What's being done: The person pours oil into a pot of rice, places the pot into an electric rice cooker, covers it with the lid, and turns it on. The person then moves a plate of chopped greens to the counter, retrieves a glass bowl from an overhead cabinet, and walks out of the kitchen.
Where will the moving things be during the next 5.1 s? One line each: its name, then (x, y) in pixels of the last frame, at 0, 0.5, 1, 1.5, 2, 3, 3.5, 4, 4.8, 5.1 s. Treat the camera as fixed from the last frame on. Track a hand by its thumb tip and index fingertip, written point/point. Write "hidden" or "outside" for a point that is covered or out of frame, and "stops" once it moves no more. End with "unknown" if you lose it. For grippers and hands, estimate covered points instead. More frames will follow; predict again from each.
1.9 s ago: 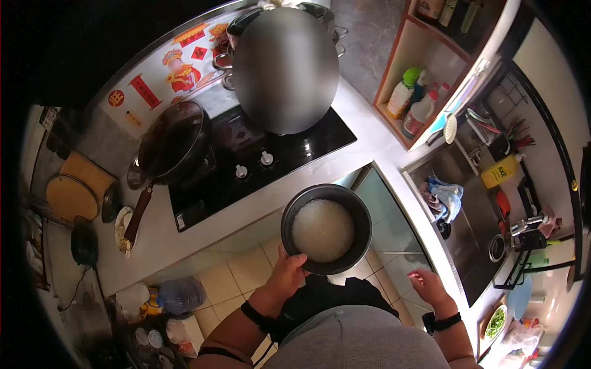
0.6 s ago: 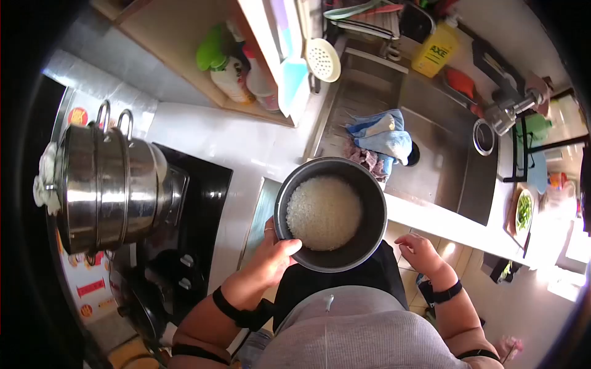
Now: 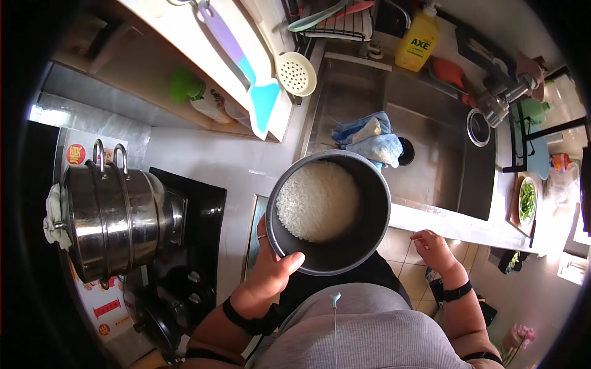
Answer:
dark inner pot with rice: (328, 213) (298, 212) (303, 221) (295, 225) (292, 228) (321, 230) (339, 233) (386, 241) (415, 227) (422, 217)
left hand: (299, 256)/(275, 214) (270, 261)/(272, 225) (275, 269)/(284, 235) (271, 273)/(278, 237) (262, 278)/(279, 237) (280, 269)/(305, 239) (290, 260)/(322, 241) (347, 238)/(367, 245) (402, 202)/(380, 211) (415, 253)/(389, 172)
right hand: (418, 243)/(415, 239) (414, 240)/(410, 236) (415, 244)/(412, 240) (415, 248)/(411, 243) (416, 249)/(413, 245) (419, 254)/(415, 250) (419, 256)/(416, 252) (433, 261)/(444, 225) (429, 263)/(440, 247) (429, 259)/(439, 242)

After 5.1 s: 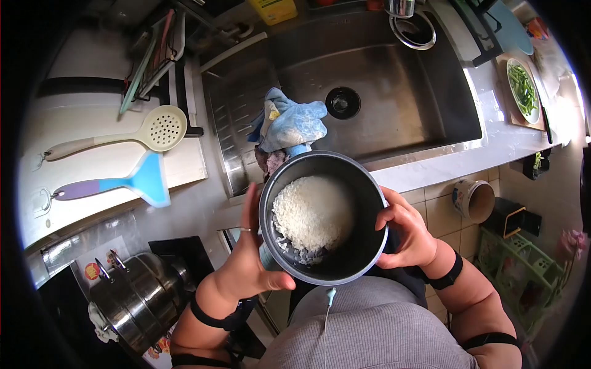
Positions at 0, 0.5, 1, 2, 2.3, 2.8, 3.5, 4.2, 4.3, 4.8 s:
dark inner pot with rice: (323, 219) (310, 220) (308, 219) (309, 239) (305, 232) (323, 181) (363, 177) (351, 179) (349, 179) (341, 180)
left hand: (291, 291)/(254, 186) (315, 286)/(280, 243) (316, 283)/(273, 251) (318, 297)/(279, 267) (313, 293)/(271, 263) (324, 253)/(282, 221) (366, 255)/(323, 215) unknown
right hand: (373, 256)/(380, 230) (362, 258)/(368, 230) (363, 257)/(365, 229) (391, 203)/(388, 191) (391, 220)/(386, 214) (412, 217)/(413, 208) (377, 150)/(369, 151) (368, 156)/(358, 155) (363, 156)/(354, 156) (379, 153)/(380, 146)

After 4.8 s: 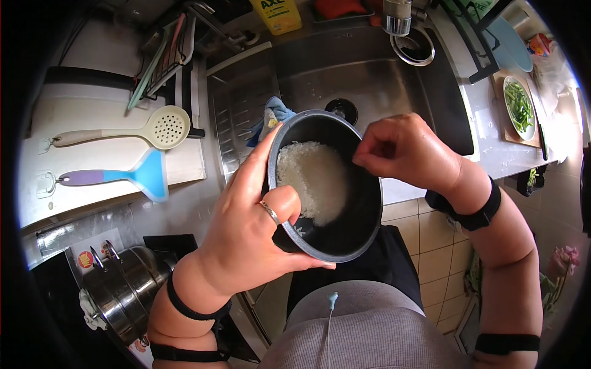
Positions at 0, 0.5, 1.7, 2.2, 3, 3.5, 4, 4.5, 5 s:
dark inner pot with rice: (324, 186) (331, 186) (335, 198) (329, 203) (320, 211) (291, 228) (236, 264) (211, 264) (185, 262)
left hand: (324, 259)/(286, 219) (329, 253)/(289, 220) (331, 267)/(291, 233) unknown
right hand: (364, 164)/(365, 157) (399, 149)/(389, 158) (374, 213)/(377, 206) (379, 229)/(387, 225) (444, 157)/(452, 159) (439, 169)/(446, 171) (432, 170)/(436, 162) (432, 184)/(427, 160) (421, 195)/(425, 198)

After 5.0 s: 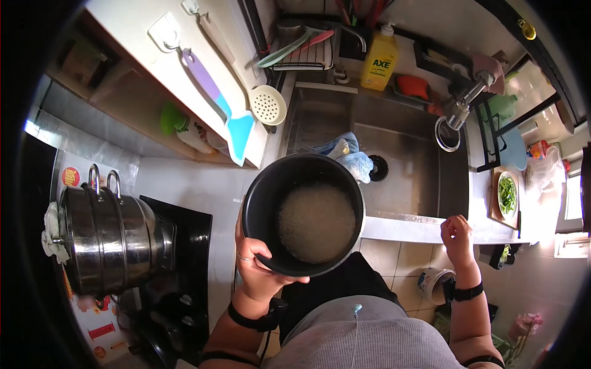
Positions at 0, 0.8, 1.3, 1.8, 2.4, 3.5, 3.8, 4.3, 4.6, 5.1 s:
dark inner pot with rice: (303, 216) (285, 229) (284, 234) (262, 236) (263, 238) (229, 211) (231, 212) (239, 213) (239, 213) (241, 217)
left hand: (309, 280)/(272, 248) (292, 279)/(256, 258) (298, 286)/(256, 265) (280, 290)/(232, 271) (277, 291)/(233, 271) (244, 235)/(218, 237) (248, 237)/(223, 239) (222, 247)/(221, 246) (217, 229)/(239, 225) (227, 236)/(245, 226)
right hand: (445, 227)/(448, 229) (430, 232)/(431, 230) (424, 235)/(424, 232) (417, 235)/(416, 233) (416, 227)/(416, 220) (350, 168)/(351, 164) (354, 173)/(357, 168) (352, 174)/(345, 164) (353, 172)/(352, 167) (353, 199)/(351, 186)

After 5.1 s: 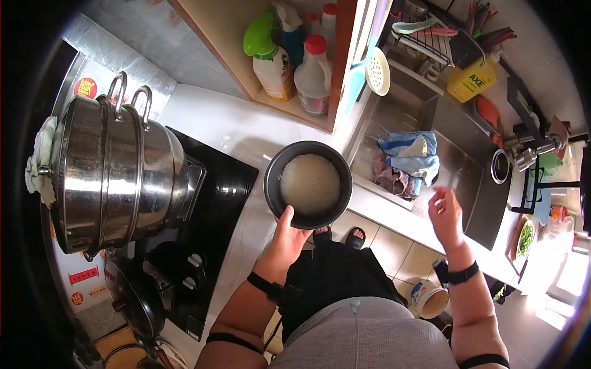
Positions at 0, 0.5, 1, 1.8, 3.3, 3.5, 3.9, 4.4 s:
dark inner pot with rice: (308, 185) (314, 195) (374, 227) (399, 233) (390, 236) (386, 229) (356, 231) (262, 276)
left hand: (287, 205)/(305, 195) (295, 222)/(305, 205) (348, 268)/(350, 231) (372, 290)/(340, 227) (354, 265)/(357, 229) (352, 257)/(361, 225) (319, 262)/(333, 229) (256, 313)/(261, 282)
right hand: (433, 202)/(436, 189) (400, 246)/(398, 240) (419, 252)/(413, 250) (431, 255)/(422, 250) (430, 257)/(434, 259) (448, 233)/(439, 226) (450, 239)/(452, 231) (422, 212)/(417, 201)

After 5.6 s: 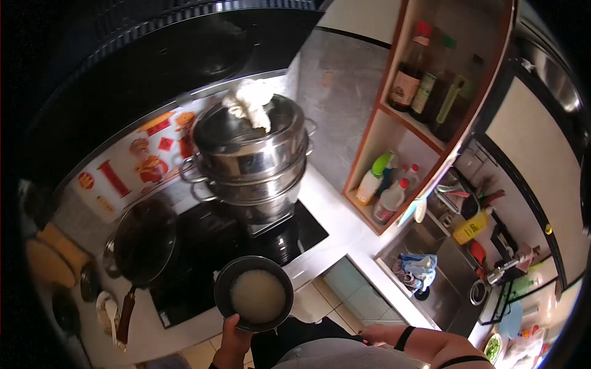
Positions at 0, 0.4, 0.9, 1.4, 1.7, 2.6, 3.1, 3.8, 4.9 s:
dark inner pot with rice: (254, 293) (244, 334) (229, 329) (223, 301) (237, 294) (283, 284) (316, 287) (340, 295) (321, 292)
oil dispenser with green lid: (453, 101) (453, 101) (453, 101) (421, 117) (387, 196) (362, 276) (400, 298) (402, 311) (384, 305)
left hand: (236, 314)/(245, 296) (234, 359)/(238, 341) (215, 352)/(221, 333) (205, 322)/(210, 304) (218, 314)/(224, 297) (261, 301)/(263, 280) (290, 301)/(292, 281) (316, 300)/(322, 285) (298, 301)/(294, 279)
right hand: (363, 343)/(360, 341) (382, 281)/(385, 266) (435, 89)/(460, 88) (444, 80)/(440, 75) (443, 156)/(418, 152) (369, 264)/(381, 256) (420, 283)/(424, 285) (421, 298)/(427, 301) (400, 294)/(406, 294)

